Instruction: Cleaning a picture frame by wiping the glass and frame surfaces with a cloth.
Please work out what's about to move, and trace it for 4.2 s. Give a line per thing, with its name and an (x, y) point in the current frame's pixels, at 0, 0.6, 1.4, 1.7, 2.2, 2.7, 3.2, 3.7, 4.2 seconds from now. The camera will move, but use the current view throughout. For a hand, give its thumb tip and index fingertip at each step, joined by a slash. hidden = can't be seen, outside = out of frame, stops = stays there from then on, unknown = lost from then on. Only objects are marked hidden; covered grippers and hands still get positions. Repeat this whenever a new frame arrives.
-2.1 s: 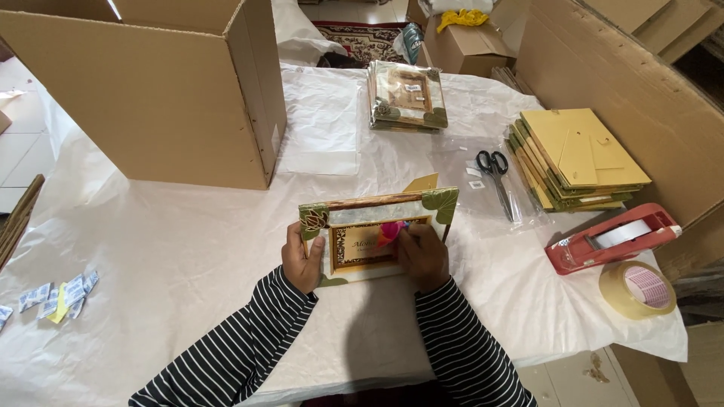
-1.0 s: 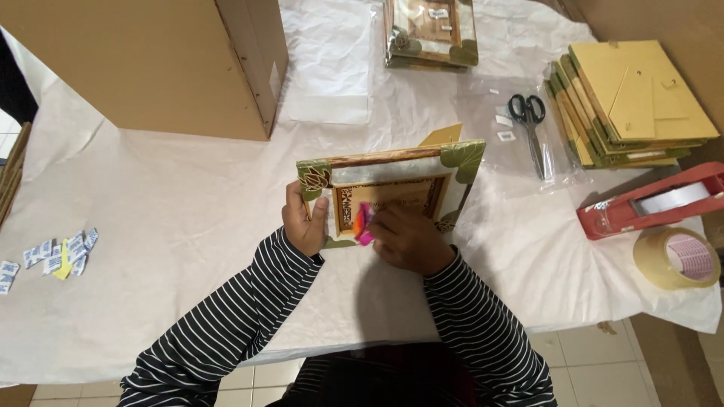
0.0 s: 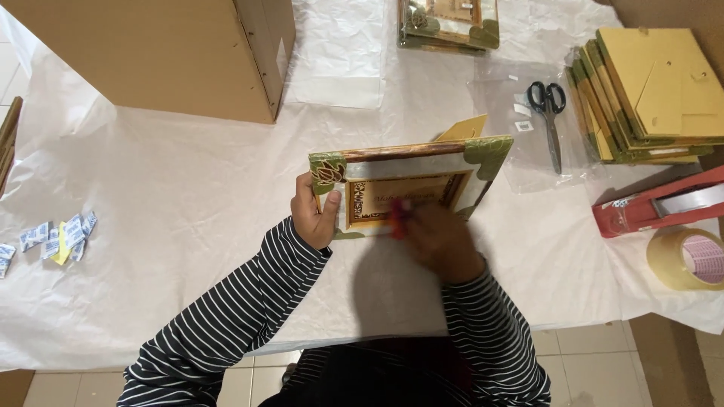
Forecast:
green-cornered picture frame: (405, 190) (420, 215) (430, 230) (431, 228) (429, 230) stops
pink and orange cloth: (399, 217) (434, 232) (410, 256) (439, 262) (367, 269) (393, 281) (369, 267) (434, 269) (376, 263)
left hand: (331, 192)/(325, 177) (345, 186)/(345, 180) (360, 203)/(360, 193) stops
right hand: (399, 223)/(409, 226) (450, 256)/(439, 250) (427, 288)/(412, 272) (444, 289)/(441, 275) (385, 297)/(373, 282) (403, 298)/(395, 292) (386, 293)/(372, 279) (443, 297)/(434, 283) (389, 291)/(378, 278)

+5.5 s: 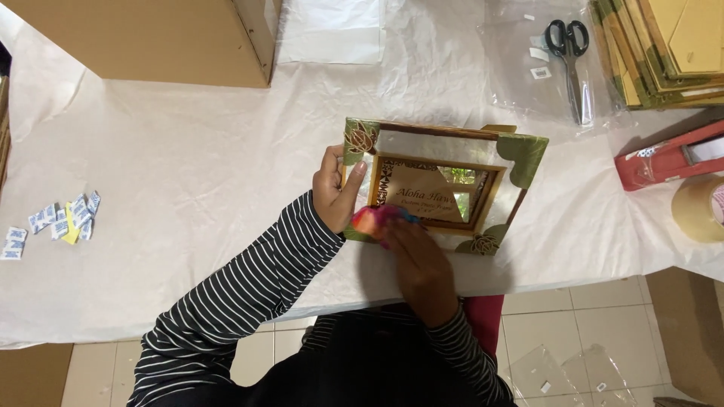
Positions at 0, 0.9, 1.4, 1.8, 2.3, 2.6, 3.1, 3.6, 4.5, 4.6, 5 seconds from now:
pink and orange cloth: (382, 222) (372, 223) (433, 233) (418, 234) (371, 245) (472, 233) (490, 224) (510, 223) (525, 213) (543, 200) (523, 201)
right hand: (395, 242)/(382, 228) (384, 251)/(371, 237) (445, 258)/(440, 245) (427, 251)/(422, 243) (386, 259)/(375, 253) (476, 258)/(476, 255) (499, 244)/(497, 242) (505, 227)/(511, 225) (519, 214)/(526, 213) (534, 211)/(536, 212) (515, 207)/(519, 209)

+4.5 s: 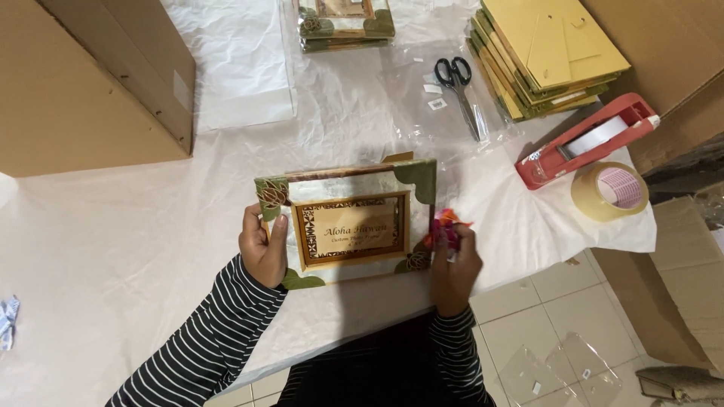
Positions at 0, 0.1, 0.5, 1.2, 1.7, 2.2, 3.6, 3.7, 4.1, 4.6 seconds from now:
pink and orange cloth: (445, 231) (453, 217) (438, 221) (441, 197) (438, 218) (286, 237) (360, 267) (357, 258) (313, 272) (430, 251)
left hand: (280, 216)/(280, 207) (281, 217)/(279, 207) (276, 214)/(276, 204) (280, 218)/(278, 206) (255, 226)/(274, 208) (255, 230)/(276, 210) (282, 225)/(282, 213) stops
right hand: (440, 233)/(446, 231) (447, 228)/(451, 229) (433, 228)/(438, 229) (434, 215)/(435, 211) (426, 232)/(438, 221) (294, 255)/(284, 248) (360, 290)/(366, 280) (360, 277)/(358, 267) (333, 282)/(321, 266) (449, 265)/(445, 261)

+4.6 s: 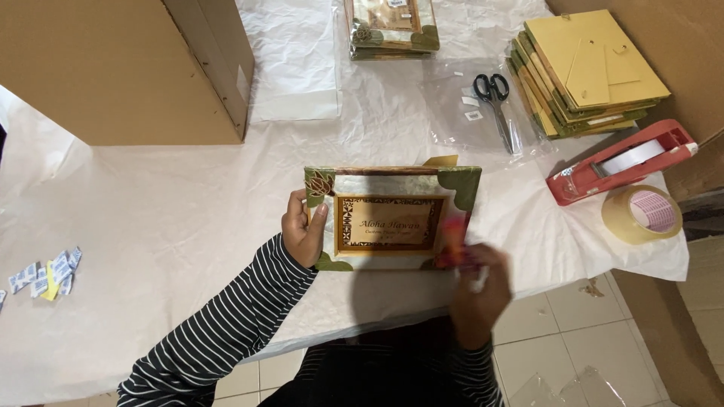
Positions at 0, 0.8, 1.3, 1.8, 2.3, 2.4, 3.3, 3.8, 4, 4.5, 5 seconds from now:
green-cornered picture frame: (389, 220) (424, 274) (426, 261) (421, 253) (427, 250) (426, 249) (426, 250) (427, 248) (424, 243) (424, 227) (401, 230)
pink and orange cloth: (456, 244) (518, 254) (517, 234) (490, 252) (386, 220) (384, 219) (449, 248) (469, 266) (504, 262) (492, 258) (471, 258)
left hand: (322, 206)/(322, 194) (341, 276)/(357, 266) (365, 290)/(369, 295) (375, 267)/(376, 268) (371, 264)/(369, 264) (371, 265)/(368, 263) (381, 267)/(385, 264) (380, 266)/(389, 262) (369, 259)/(383, 250) (348, 231)/(360, 190) (358, 218)/(349, 192)
right hand: (473, 259)/(470, 255) (517, 265)/(517, 253) (504, 246)/(514, 245) (501, 271)/(497, 244) (371, 255)/(372, 221) (368, 253)/(371, 222) (408, 280)/(423, 249) (441, 294)/(456, 261) (470, 284)/(487, 262) (460, 279)/(484, 259) (443, 281)/(468, 263)

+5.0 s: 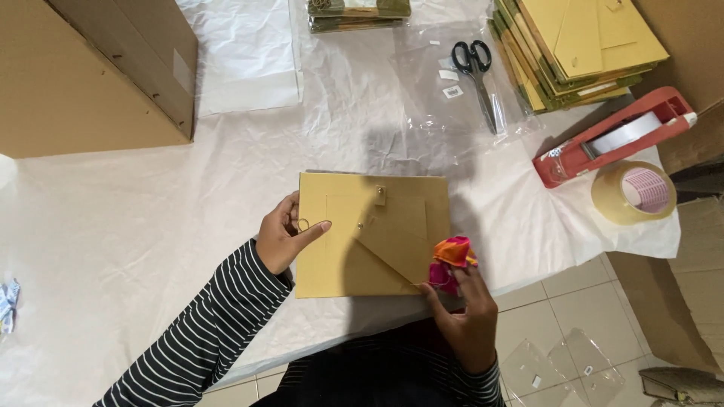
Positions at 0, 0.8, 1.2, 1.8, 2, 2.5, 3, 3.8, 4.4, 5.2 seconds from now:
pink and orange cloth: (451, 261) (427, 206) (401, 202) (437, 213) (428, 214) (336, 199) (332, 248) (380, 245) (404, 262) (425, 223)
left hand: (325, 225)/(316, 194) (323, 230)/(309, 202) (328, 232)/(313, 203) (324, 231)/(309, 203) (323, 230)/(308, 203) (290, 198)/(316, 196) (290, 204)/(318, 206) (319, 217)/(318, 211) (330, 228)/(322, 208) (325, 227)/(314, 211)
right hand: (423, 287)/(448, 267) (393, 238)/(416, 209) (363, 236)/(380, 197) (392, 230)/(428, 214) (405, 233)/(429, 212) (291, 275)/(318, 209) (297, 327)/(310, 262) (342, 300)/(365, 245) (374, 315)/(392, 259) (387, 262)/(422, 231)

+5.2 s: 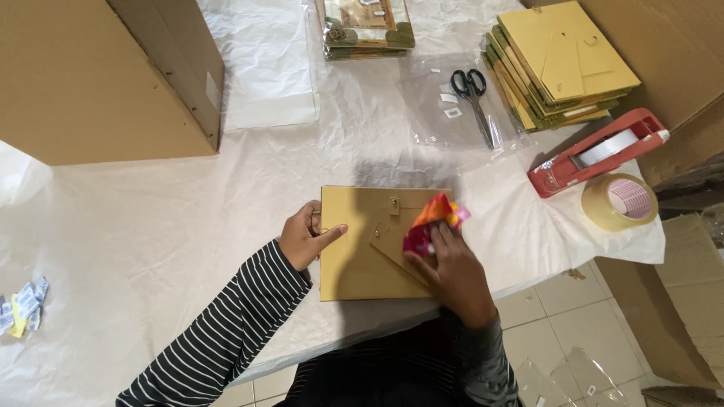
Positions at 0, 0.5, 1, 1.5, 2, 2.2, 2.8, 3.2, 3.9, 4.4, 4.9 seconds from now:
pink and orange cloth: (434, 222) (440, 209) (443, 225) (439, 200) (435, 225) (411, 236) (415, 256) (401, 252) (355, 288) (373, 246) (380, 259)
right hand: (401, 255)/(431, 231) (409, 235)/(436, 213) (415, 258)/(436, 230) (411, 231)/(433, 201) (420, 253)/(425, 230) (391, 268)/(394, 245) (396, 295)/(400, 263) (376, 288)/(379, 253) (367, 311)/(348, 307) (375, 266)/(375, 241) (374, 273)/(383, 262)

